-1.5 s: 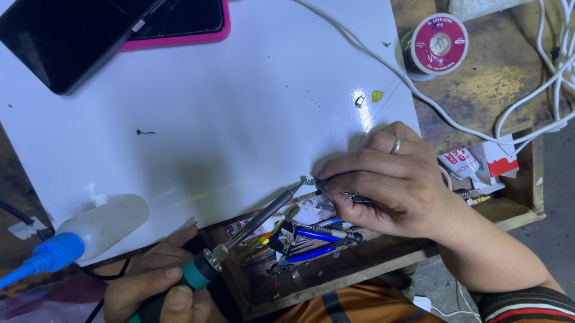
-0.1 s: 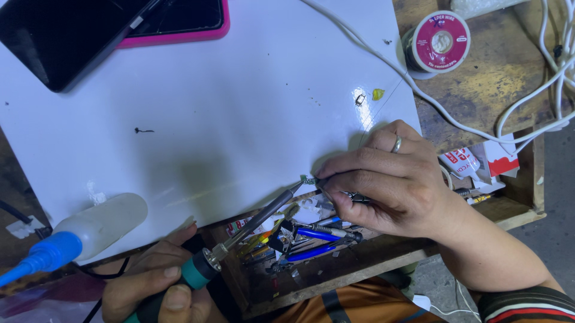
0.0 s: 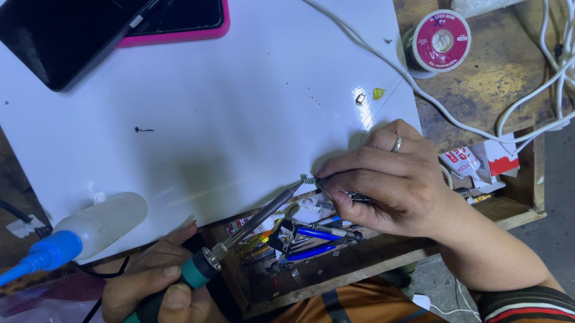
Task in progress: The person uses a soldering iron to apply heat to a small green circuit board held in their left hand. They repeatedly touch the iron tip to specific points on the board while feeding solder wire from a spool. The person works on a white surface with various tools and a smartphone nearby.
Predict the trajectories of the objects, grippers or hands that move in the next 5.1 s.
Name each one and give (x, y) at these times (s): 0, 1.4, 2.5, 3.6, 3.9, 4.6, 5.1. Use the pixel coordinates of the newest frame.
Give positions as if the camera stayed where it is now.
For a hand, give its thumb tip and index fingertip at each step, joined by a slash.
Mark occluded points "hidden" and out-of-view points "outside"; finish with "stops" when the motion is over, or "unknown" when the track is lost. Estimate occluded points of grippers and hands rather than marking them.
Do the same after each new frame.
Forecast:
small green circuit board: (313, 179) (316, 180) (318, 174) (314, 170) (312, 170) (309, 167) (309, 165)
left hand: (172, 277)/(162, 269) (173, 260)/(160, 252) (168, 277)/(158, 266) (170, 275)/(159, 263) (163, 277)/(158, 268) (174, 266)/(158, 261) (176, 265)/(159, 258)
right hand: (328, 194)/(336, 192) (333, 199)/(335, 193) (335, 192)/(335, 182) (333, 192)/(326, 181) (331, 195)/(320, 179) (325, 193)/(306, 175) (324, 196)/(305, 174)

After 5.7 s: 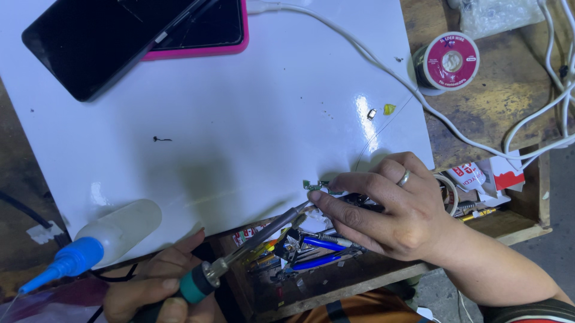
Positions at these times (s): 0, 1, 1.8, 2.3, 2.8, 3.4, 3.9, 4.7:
teal and black soldering iron: (202, 279) (202, 275) (194, 264) (198, 272) (202, 267) (201, 270) (193, 285) (204, 274)
small green circuit board: (319, 186) (319, 183) (328, 203) (327, 201) (329, 197) (330, 193) (329, 192) (334, 185)
left hand: (179, 277)/(160, 275) (171, 295)/(165, 275) (162, 287)/(155, 265) (165, 292)/(166, 274) (171, 288)/(166, 271) (176, 285)/(161, 275) (183, 262)/(159, 297) (173, 299)/(164, 273)
right hand: (333, 219)/(315, 196) (339, 229)/(321, 207) (357, 227)/(349, 222) (357, 226)/(348, 217) (348, 216)/(352, 210) (350, 211)/(357, 208) (354, 198)/(365, 197) (343, 214)/(340, 208)

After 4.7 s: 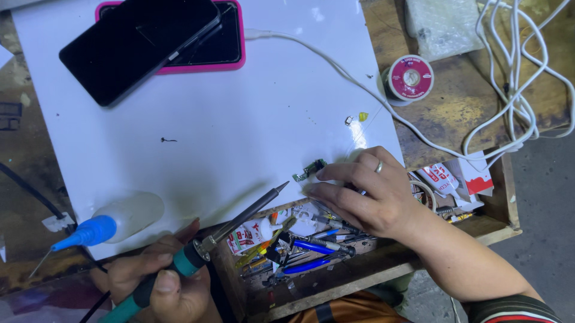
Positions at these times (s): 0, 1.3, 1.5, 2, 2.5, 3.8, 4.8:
left hand: (164, 273)/(158, 252) (172, 260)/(162, 251) stops

